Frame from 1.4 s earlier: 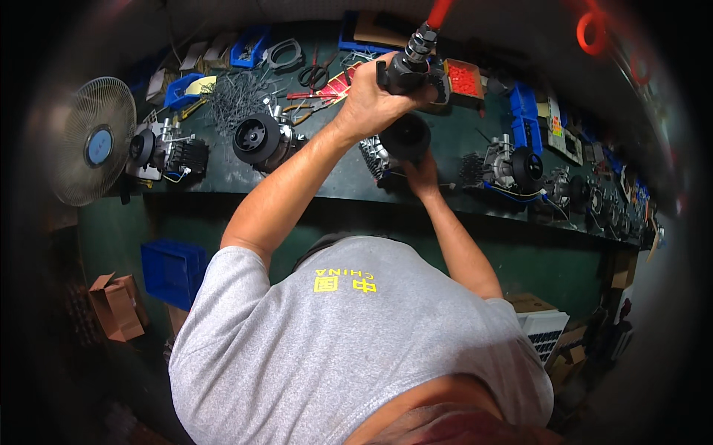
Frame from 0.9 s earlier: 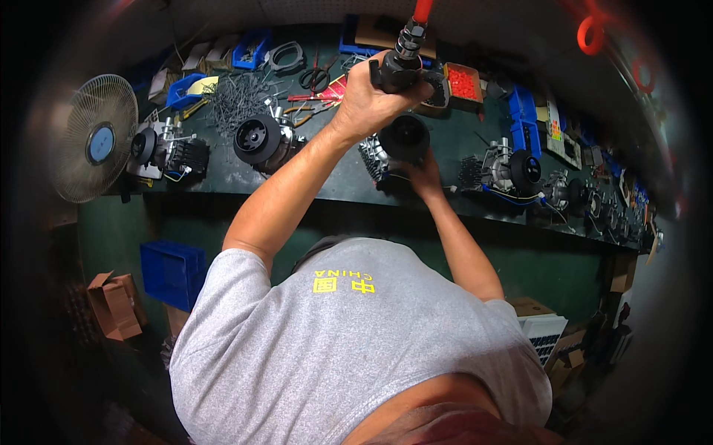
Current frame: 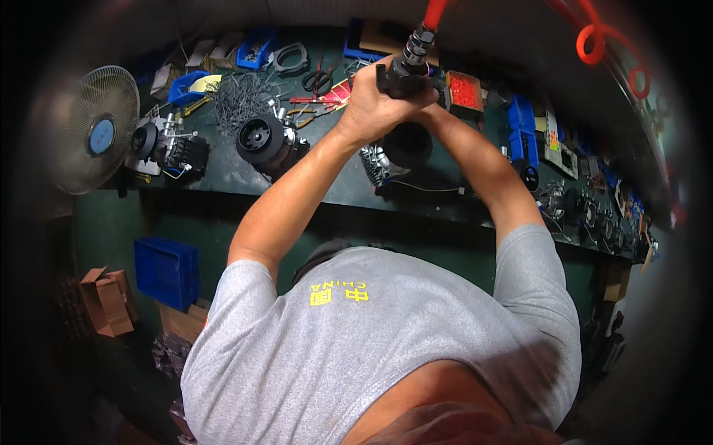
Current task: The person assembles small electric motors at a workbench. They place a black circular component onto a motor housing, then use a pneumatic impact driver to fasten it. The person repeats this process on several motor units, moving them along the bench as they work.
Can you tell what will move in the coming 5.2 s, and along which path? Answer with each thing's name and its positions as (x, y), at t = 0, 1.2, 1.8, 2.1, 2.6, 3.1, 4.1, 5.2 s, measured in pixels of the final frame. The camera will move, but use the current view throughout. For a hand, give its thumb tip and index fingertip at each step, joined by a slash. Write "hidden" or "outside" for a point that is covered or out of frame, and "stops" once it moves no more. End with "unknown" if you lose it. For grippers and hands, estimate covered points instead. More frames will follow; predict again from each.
black pneumatic driver with orange hose: (405, 75) (487, 31) (504, 91) (487, 111) (463, 142) (455, 153) (464, 153) (464, 153)
motor assembly with black circular impeller: (407, 145) (407, 145) (407, 145) (407, 145) (406, 141) (396, 113) (338, 108) (351, 117)
aluminum motor housing with wires: (385, 165) (385, 165) (385, 165) (385, 165) (385, 165) (385, 165) (389, 152) (397, 156)
left hand: (434, 97)/(422, 80) (498, 5)/outside (495, 75)/(512, 60) (409, 92)/(406, 82) (400, 139)/(385, 134) (379, 107)/(375, 106) (337, 103)/(328, 107) (365, 133)/(364, 140)
right hand: (371, 112)/(361, 92) (439, 58)/(437, 41) (466, 96)/(469, 98) (459, 115)/(461, 125) (440, 136)/(442, 145) (432, 155)/(435, 157) (399, 165)/(409, 138) (418, 169)/(424, 159)

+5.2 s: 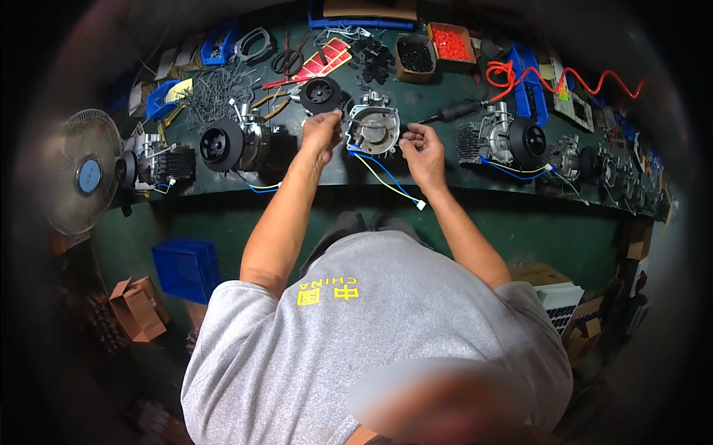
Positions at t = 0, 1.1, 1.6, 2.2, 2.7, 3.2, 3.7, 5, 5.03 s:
pale gray ring gasket: (373, 128) (373, 92) (372, 130) stops
pale gray ring gasket: hidden hidden hidden hidden hidden hidden (266, 48) (254, 46) (252, 45)
left hand: (339, 109)/(340, 116) (345, 116)/(342, 107) (348, 151)/(345, 144) (348, 149)/(345, 144) (351, 151)/(346, 144) (197, 53)/(199, 56) (261, 60)/(256, 69) (231, 52)/(227, 53) (230, 52)/(226, 52)
right hand: (402, 140)/(408, 127) (399, 144)/(399, 139) (389, 157)/(396, 151) (391, 155)/(397, 152) (391, 156)/(400, 153) (393, 157)/(402, 156) (413, 174)/(418, 172) (403, 162)/(409, 161) (403, 162)/(408, 161)

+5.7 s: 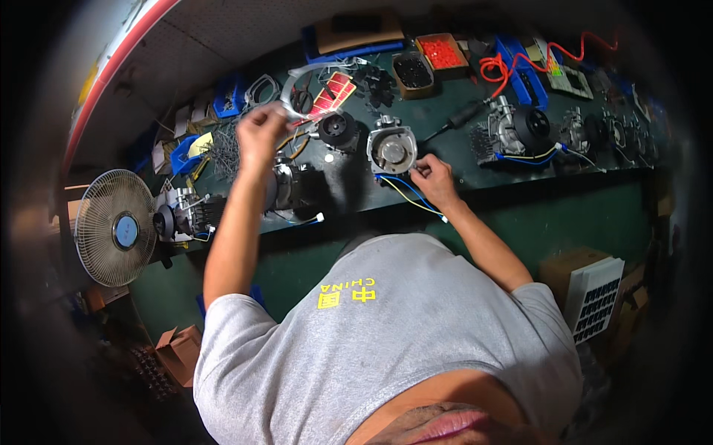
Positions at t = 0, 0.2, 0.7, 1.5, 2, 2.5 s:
pale gray ring gasket: (311, 91) (385, 147) stops
left hand: (282, 110)/(283, 107) (354, 158)/(354, 155) (368, 164)/(366, 163) (372, 166)/(367, 167) (375, 176)/(366, 168) (331, 137)/(312, 147)

